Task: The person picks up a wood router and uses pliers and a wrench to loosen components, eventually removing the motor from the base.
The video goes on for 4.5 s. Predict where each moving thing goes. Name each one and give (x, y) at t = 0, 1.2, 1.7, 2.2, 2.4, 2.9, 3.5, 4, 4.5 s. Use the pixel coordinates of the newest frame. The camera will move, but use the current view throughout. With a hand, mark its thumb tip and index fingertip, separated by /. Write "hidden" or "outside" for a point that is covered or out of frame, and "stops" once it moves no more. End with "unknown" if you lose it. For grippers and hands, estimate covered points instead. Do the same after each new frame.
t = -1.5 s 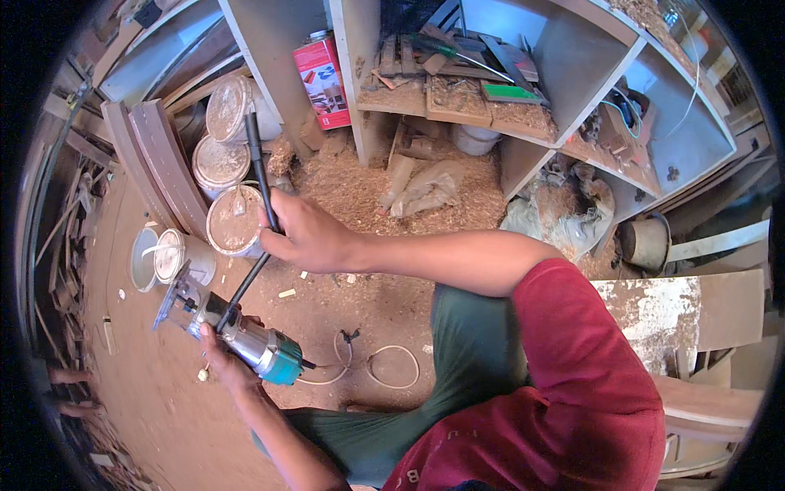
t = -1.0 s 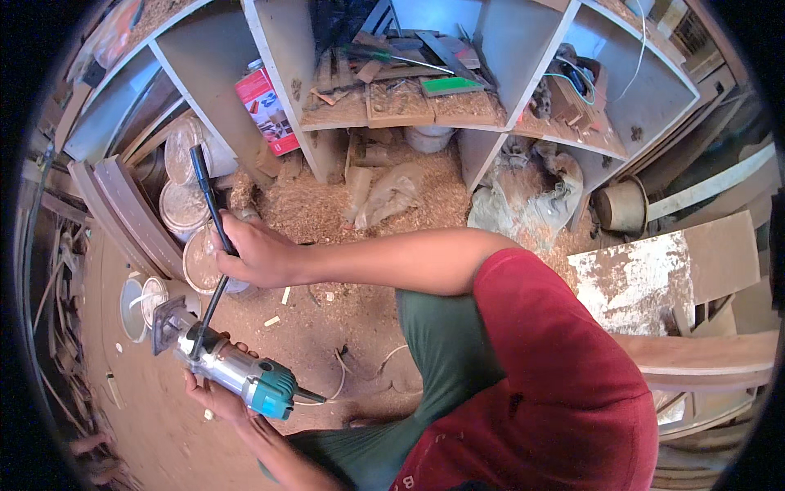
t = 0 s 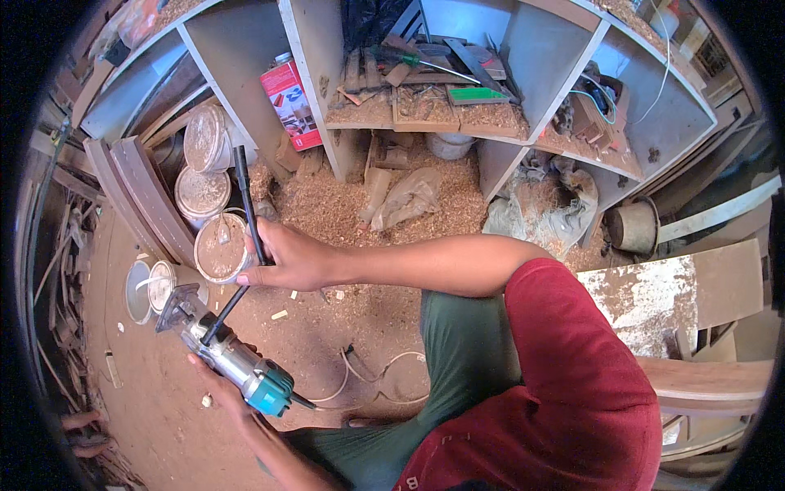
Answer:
silver and teal wood router: (231, 356) (247, 344) (266, 330) (355, 285) (349, 287) (332, 311) stops
black Y-shaped socket wrench: (260, 258) (343, 211) (461, 245) (433, 295) (428, 284) (432, 272) stops
left hand: (190, 353)/(223, 336) (237, 326)/(263, 317) (283, 318)/(258, 319) (358, 303)/(336, 287) (354, 306)/(328, 286) (336, 310)/(314, 292) (328, 310)/(323, 299) (302, 314)/(291, 301) (258, 317)/(248, 302)
right hand: (241, 282)/(252, 249) (335, 214)/(354, 216) (453, 242)/(456, 241) (423, 291)/(427, 279) (427, 292)/(432, 278) (441, 260)/(434, 244) (394, 273)/(396, 253) (390, 278)/(390, 256) (372, 290)/(373, 265)

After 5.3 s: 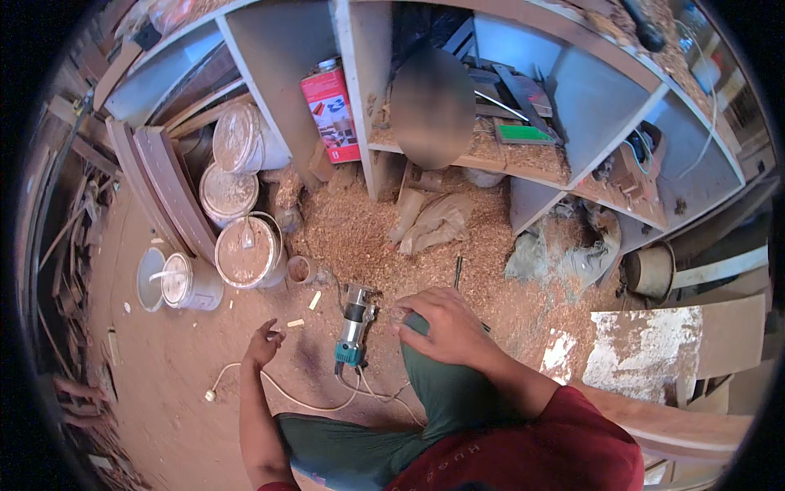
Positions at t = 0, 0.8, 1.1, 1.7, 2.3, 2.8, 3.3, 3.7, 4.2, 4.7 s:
left hand: (283, 335)/(273, 319) (318, 484)/(313, 476) unknown
right hand: (402, 329)/(402, 305) (483, 372)/(491, 354) (514, 459)/(514, 438) (166, 488)/(169, 467) outside unknown

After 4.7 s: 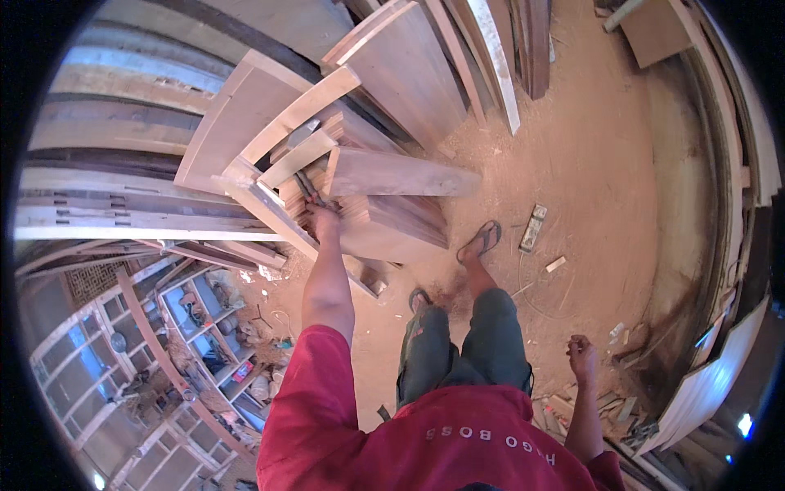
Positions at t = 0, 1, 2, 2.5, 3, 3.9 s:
silver and teal wood router: (281, 346) (281, 346) (281, 346) (281, 346) (281, 345) (259, 347)
pincer pliers with orange-banded handles: (307, 188) (326, 400) (227, 371) (227, 355) (234, 351) (247, 356)
left hand: (332, 203)/(307, 204) (301, 415)/(298, 410) (260, 383)/(262, 380) (255, 360)/(261, 358) (279, 340)/(282, 348) (254, 348)/(263, 350)
right hand: (573, 339)/(572, 336) (336, 389)/(337, 379) (232, 367)/(234, 360) (227, 352)/(230, 347) (234, 348)/(235, 347) (251, 349)/(252, 350)

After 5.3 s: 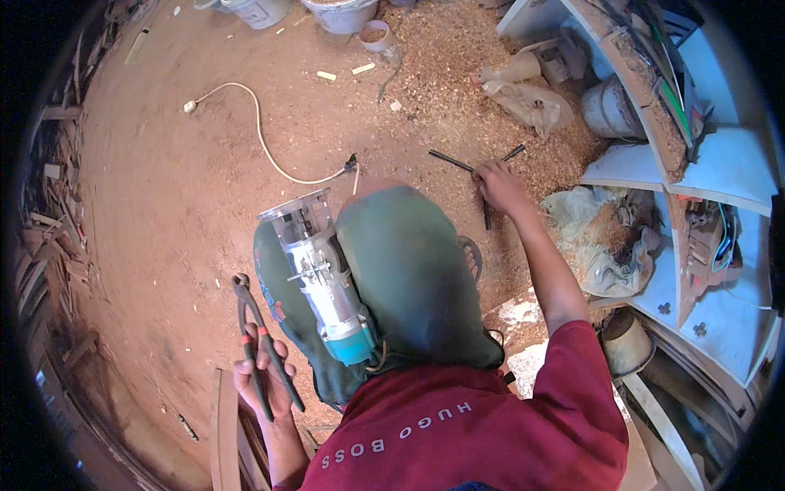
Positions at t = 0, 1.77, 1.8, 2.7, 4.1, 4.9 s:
black Y-shaped socket wrench: (483, 173) (504, 208) (503, 209) (487, 257) (449, 250) (460, 277)
pincer pliers with orange-banded handles: (255, 329) (244, 311) (244, 311) (243, 315) (245, 303) (242, 299)
left hand: (246, 365)/(250, 329) (237, 352)/(233, 338) (237, 352)/(233, 337) (237, 335)/(228, 285) (238, 316)/(229, 276) (235, 314)/(228, 270)
right hand: (479, 179)/(480, 170) (511, 204)/(525, 197) (511, 204)/(524, 198) (495, 246)/(512, 224) (453, 249)/(463, 221) (458, 281)/(475, 285)

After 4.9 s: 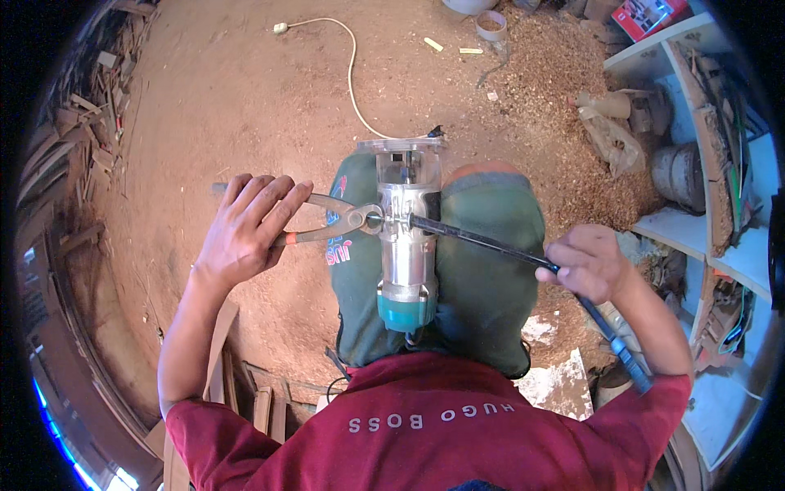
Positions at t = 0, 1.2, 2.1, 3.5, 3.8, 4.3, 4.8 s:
black Y-shaped socket wrench: (558, 266) (552, 243) (566, 237) (565, 231) (563, 260) (556, 236) (564, 248)
pincer pliers with orange-banded handles: (307, 217) (308, 224) (307, 233) (311, 230) stops
left hand: (289, 232)/(307, 180) (290, 239)/(306, 188) (301, 248)/(310, 195) (304, 243)/(308, 194) stops
right hand: (541, 273)/(561, 280) (549, 232)/(536, 231) (554, 246)/(537, 229) (547, 240)/(534, 225) (541, 260)/(521, 254) (547, 222)/(521, 250) (538, 252)/(522, 245)

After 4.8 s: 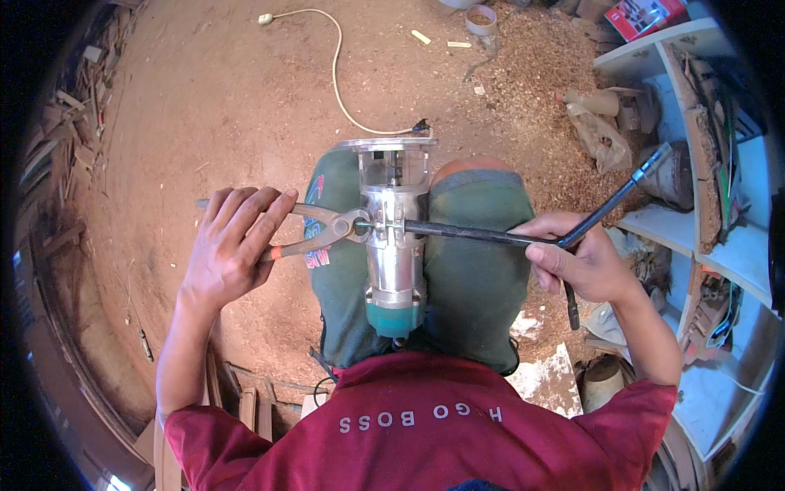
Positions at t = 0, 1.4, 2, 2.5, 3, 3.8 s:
silver and teal wood router: (395, 239) (395, 239) (399, 232) (402, 225) (302, 145) (312, 90)
black Y-shaped socket wrench: (558, 245) (543, 186) stops
pincer pliers with orange-banded handles: (296, 227) (294, 179) (359, 107) (359, 107) hidden hidden
left hand: (286, 239)/(290, 190) (301, 184)/(300, 182) (327, 153)/(336, 143) (364, 180)/(359, 146) (155, 156)/(306, 42) (223, 56)/(327, 33)
right hand: (531, 250)/(513, 242) (534, 174)/(537, 154) (387, 319)/(433, 259) (390, 311)/(432, 243) (392, 252)/(405, 121) (348, 122)/(376, 104)

